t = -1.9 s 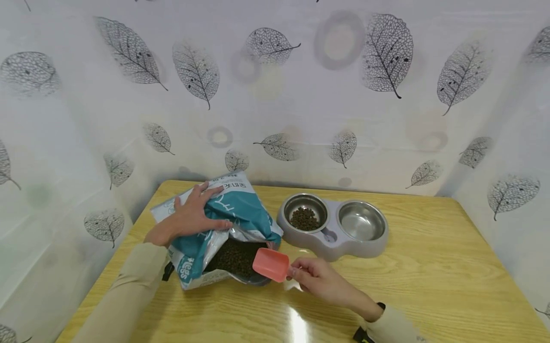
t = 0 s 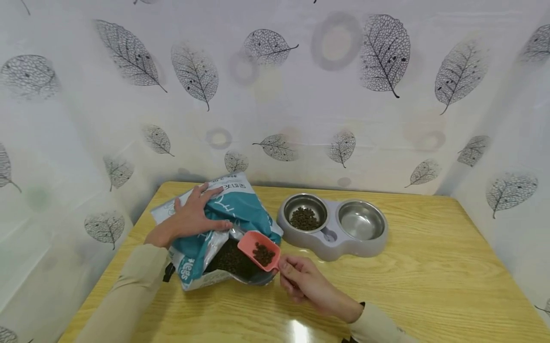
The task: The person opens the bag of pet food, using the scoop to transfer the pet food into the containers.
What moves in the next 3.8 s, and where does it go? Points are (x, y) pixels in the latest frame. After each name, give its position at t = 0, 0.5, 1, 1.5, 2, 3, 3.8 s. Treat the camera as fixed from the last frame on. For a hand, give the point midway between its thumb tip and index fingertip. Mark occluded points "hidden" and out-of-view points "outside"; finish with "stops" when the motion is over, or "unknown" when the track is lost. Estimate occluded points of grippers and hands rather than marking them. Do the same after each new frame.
pink plastic scoop: (260, 252) (292, 221) (315, 210) (320, 205) (310, 218) (261, 272) (258, 262)
right hand: (277, 269) (303, 239) (323, 222) (327, 222) (325, 235) (274, 280) (271, 275)

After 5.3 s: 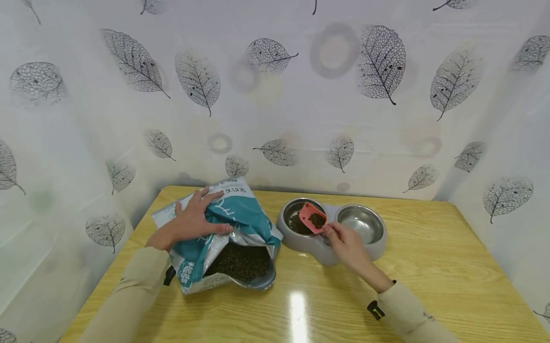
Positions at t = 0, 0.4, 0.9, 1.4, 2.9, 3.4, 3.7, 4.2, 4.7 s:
pink plastic scoop: (314, 218) (317, 216) (320, 211) (296, 243) (252, 269) (255, 267) (262, 265) (279, 243) (309, 222)
right hand: (323, 231) (325, 232) (329, 228) (313, 258) (260, 278) (270, 277) (281, 275) (297, 257) (320, 236)

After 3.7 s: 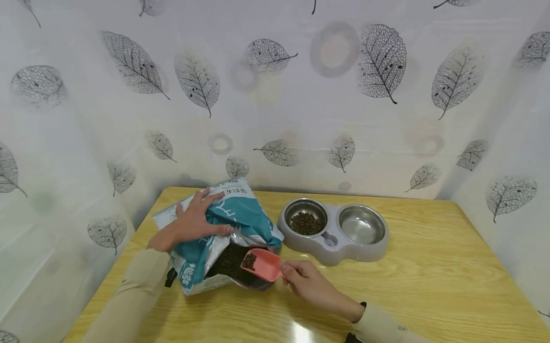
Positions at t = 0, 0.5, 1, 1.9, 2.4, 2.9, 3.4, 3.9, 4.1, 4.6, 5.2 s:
pink plastic scoop: (263, 266) (280, 244) (310, 223) (317, 217) (322, 209) (300, 234) (280, 262) (271, 274) (267, 276) (261, 275) (254, 271)
right hand: (282, 276) (298, 258) (321, 237) (325, 233) (330, 226) (314, 248) (299, 273) (288, 287) (282, 287) (272, 286) (261, 282)

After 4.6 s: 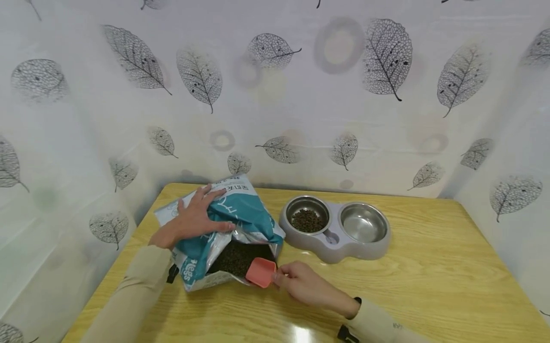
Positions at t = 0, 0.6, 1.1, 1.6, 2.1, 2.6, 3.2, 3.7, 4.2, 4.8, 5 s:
pink plastic scoop: (262, 272) (256, 269) (254, 269) (252, 267) (252, 262) (272, 244) (311, 219) (315, 217) (318, 211) (320, 214) (311, 219)
right hand: (274, 284) (262, 279) (264, 282) (266, 282) (267, 279) (287, 261) (319, 230) (322, 230) (325, 228) (329, 226) (323, 233)

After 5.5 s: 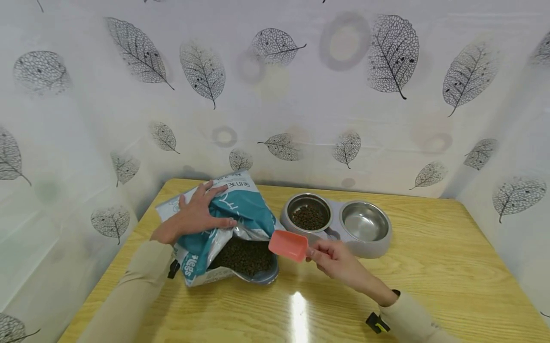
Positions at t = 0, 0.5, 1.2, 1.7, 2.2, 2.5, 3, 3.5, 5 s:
pink plastic scoop: (290, 247) (276, 261) (268, 258) (264, 263) (260, 262) (262, 262) (259, 260) (260, 258) (321, 214)
right hand: (308, 258) (293, 273) (274, 276) (271, 277) (266, 274) (271, 274) (273, 275) (275, 273) (328, 227)

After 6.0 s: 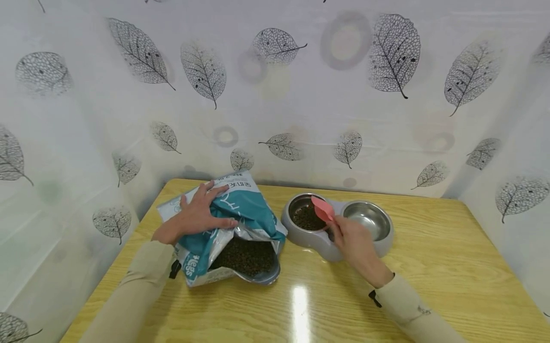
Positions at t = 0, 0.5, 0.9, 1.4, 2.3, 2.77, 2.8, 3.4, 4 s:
pink plastic scoop: (324, 211) (311, 224) (290, 253) (271, 273) (261, 267) (264, 266) (264, 266) (258, 259) (291, 233)
right hand: (332, 228) (325, 237) (309, 264) (282, 282) (268, 279) (273, 279) (273, 279) (273, 275) (305, 251)

